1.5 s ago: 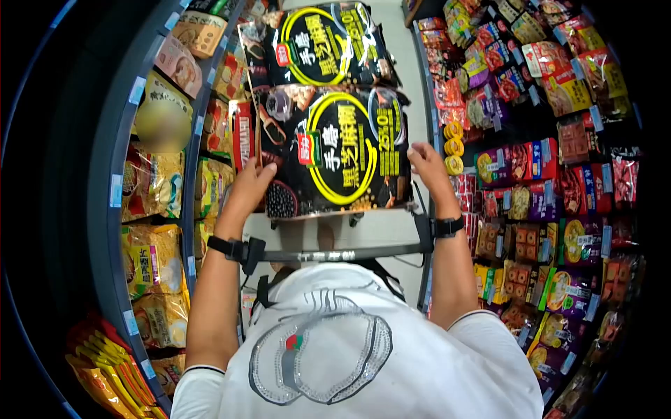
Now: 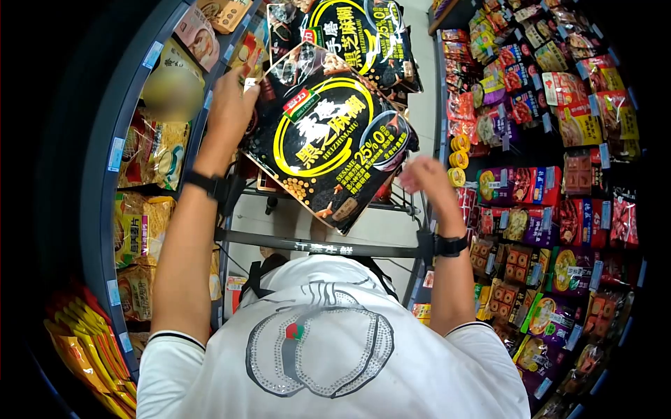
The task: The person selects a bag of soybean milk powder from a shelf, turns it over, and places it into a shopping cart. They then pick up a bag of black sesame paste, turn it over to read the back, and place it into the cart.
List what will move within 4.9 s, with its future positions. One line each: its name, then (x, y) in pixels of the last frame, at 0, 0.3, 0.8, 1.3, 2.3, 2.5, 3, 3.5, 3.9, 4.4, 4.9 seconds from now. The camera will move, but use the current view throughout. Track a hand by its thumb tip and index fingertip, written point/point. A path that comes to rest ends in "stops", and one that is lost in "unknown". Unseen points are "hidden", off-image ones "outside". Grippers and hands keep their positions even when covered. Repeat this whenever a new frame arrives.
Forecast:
black sesame paste bag: (328, 138) (320, 137) (319, 136) (252, 152) (118, 248) (117, 249) (119, 238) (137, 226) (134, 218) (134, 209) (120, 210)
left hand: (254, 84)/(244, 72) (257, 164)/(263, 172) (281, 162)/(297, 159) (185, 185)/(195, 161) (100, 281)/(99, 262) (98, 283)/(96, 263) (100, 286)/(100, 268) (107, 293)/(106, 271) (106, 298)/(103, 277) (104, 294)/(101, 269) (112, 297)/(86, 267)
right hand: (411, 160)/(406, 170) (401, 110)/(404, 110) (385, 112)/(386, 119) (348, 138)/(334, 134) (144, 217)/(146, 218) (144, 206)/(143, 212) (200, 218)/(156, 180) (235, 210)/(218, 201) (244, 202)/(221, 194) (215, 207)/(200, 190) (176, 199)/(168, 179)

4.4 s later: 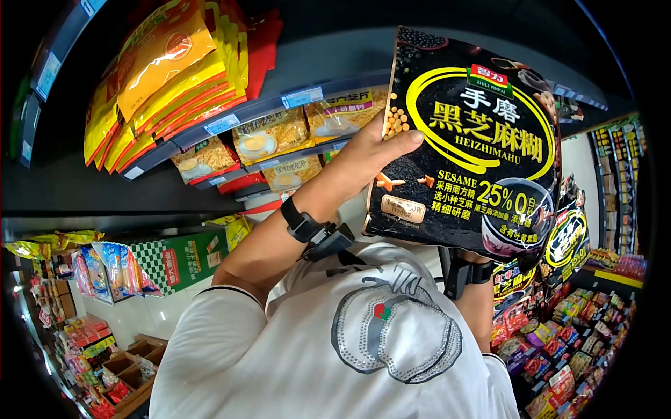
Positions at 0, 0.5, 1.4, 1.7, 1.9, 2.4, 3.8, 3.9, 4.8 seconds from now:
black sesame paste bag: (470, 142) (494, 145) (436, 86) (420, 76) (420, 77) (463, 106) (523, 183) (522, 187) (513, 206)
left hand: (424, 135)/(421, 112) (489, 192)/(473, 120) (390, 80)/(438, 84) (363, 79)/(409, 81) (360, 81)/(404, 84) (350, 71)/(395, 82) (496, 172)/(487, 135) (497, 169)/(487, 133) (504, 159)/(493, 147)
right hand: (469, 213)/(475, 193) (498, 197)/(500, 176) (495, 153)/(494, 123) (524, 161)/(524, 139) (506, 154)/(488, 140) (501, 178)/(495, 160) (519, 255)/(522, 237) stops

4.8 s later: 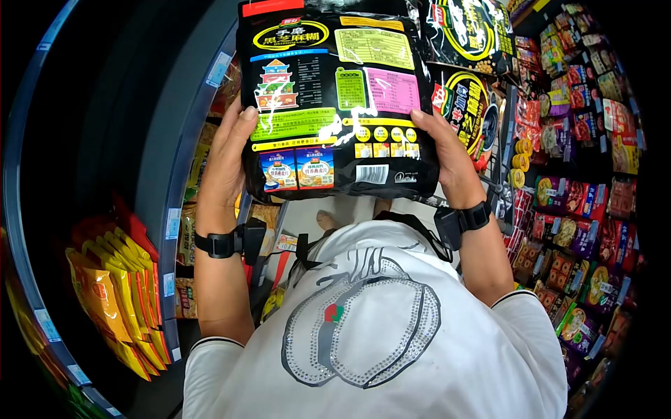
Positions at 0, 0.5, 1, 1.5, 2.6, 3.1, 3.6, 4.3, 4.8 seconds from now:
black sesame paste bag: (335, 100) (335, 103) (314, 112) (299, 117) (217, 118) (185, 105) (128, 156) (166, 171) (137, 173)
left hand: (252, 107)/(261, 93) (247, 116)/(256, 102) (226, 133)/(239, 120) (213, 141)/(225, 124) (183, 181)/(181, 162) (223, 182)/(186, 154) (164, 184)/(173, 150) (154, 219)/(161, 206) (130, 217)/(127, 208)
right hand: (414, 112)/(402, 100) (409, 109)/(392, 99) (383, 105)/(368, 101) (372, 104)/(361, 102) (277, 132)/(279, 94) (222, 133)/(222, 93) (151, 214)/(117, 197) (203, 129)/(213, 98) (158, 134)/(165, 130)

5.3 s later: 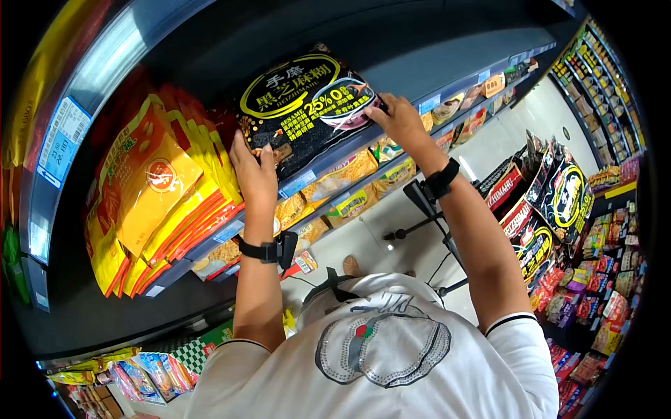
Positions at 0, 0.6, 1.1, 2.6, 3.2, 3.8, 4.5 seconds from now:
black sesame paste bag: (304, 110) (303, 96) (307, 103) stops
black sesame paste bag: (563, 194) (563, 194) (563, 194) (559, 213) (551, 237) (543, 250) (544, 249)
left hand: (263, 144)/(242, 129) (305, 153)/(288, 127) (401, 183)/(401, 166) (517, 243)/(512, 233) (535, 254)/(523, 253) (534, 237)/(522, 239) (539, 244)/(526, 235)
right hand: (366, 108)/(379, 99) (362, 106)/(374, 90) (507, 170)/(502, 163) (545, 269)/(541, 273) (569, 272)/(568, 272) (550, 284)/(540, 282) (554, 282)/(548, 275)

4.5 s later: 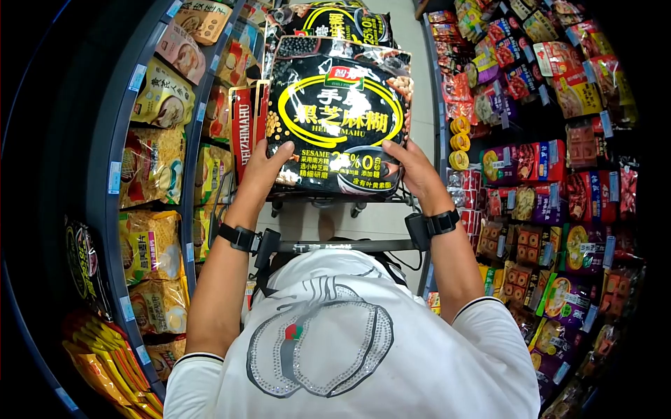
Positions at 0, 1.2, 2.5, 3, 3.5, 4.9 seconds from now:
black sesame paste bag: (338, 118) (323, 121) (393, 101) (340, 125) (341, 126) (413, 123)
metal shopping cart: (327, 149) (327, 149) (327, 149) (327, 149) (327, 149) (364, 148)
left hand: (292, 142)/(285, 142) (274, 170)/(271, 153) (341, 139)/(367, 140) (335, 159)/(351, 160) (274, 213)/(284, 214) (264, 136)/(265, 127)
right hand: (384, 141)/(380, 134) (374, 139)/(368, 137) (407, 160)/(424, 110) (289, 184)/(282, 152) (355, 213)/(354, 205) (420, 233)/(443, 226)

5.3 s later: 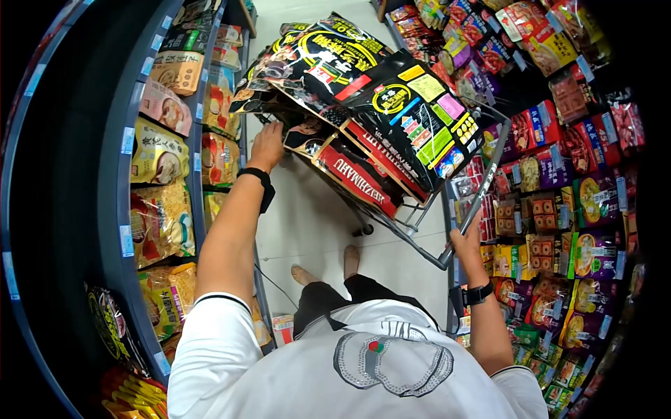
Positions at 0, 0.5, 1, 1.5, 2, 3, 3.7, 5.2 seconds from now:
black sesame paste bag: (414, 120) (414, 120) (414, 120) (414, 120) (414, 120) (395, 72) (363, 87) (425, 26)
metal shopping cart: (377, 152) (382, 142) (366, 148) (341, 155) (325, 155) (351, 138) stops
left hand: (276, 138)/(280, 122) (292, 144)/(289, 141) (305, 188)/(298, 179) (299, 209)/(289, 202) (288, 216)/(279, 209) (311, 117)/(305, 125) (295, 147)/(283, 154) (349, 99)/(326, 94)
right hand: (454, 228)/(481, 202) (473, 220)/(494, 192) (492, 184)/(504, 161) (481, 154)/(486, 133) (467, 150)/(475, 147) (440, 114)/(426, 124) (430, 122)/(425, 130) (445, 90)/(436, 84)

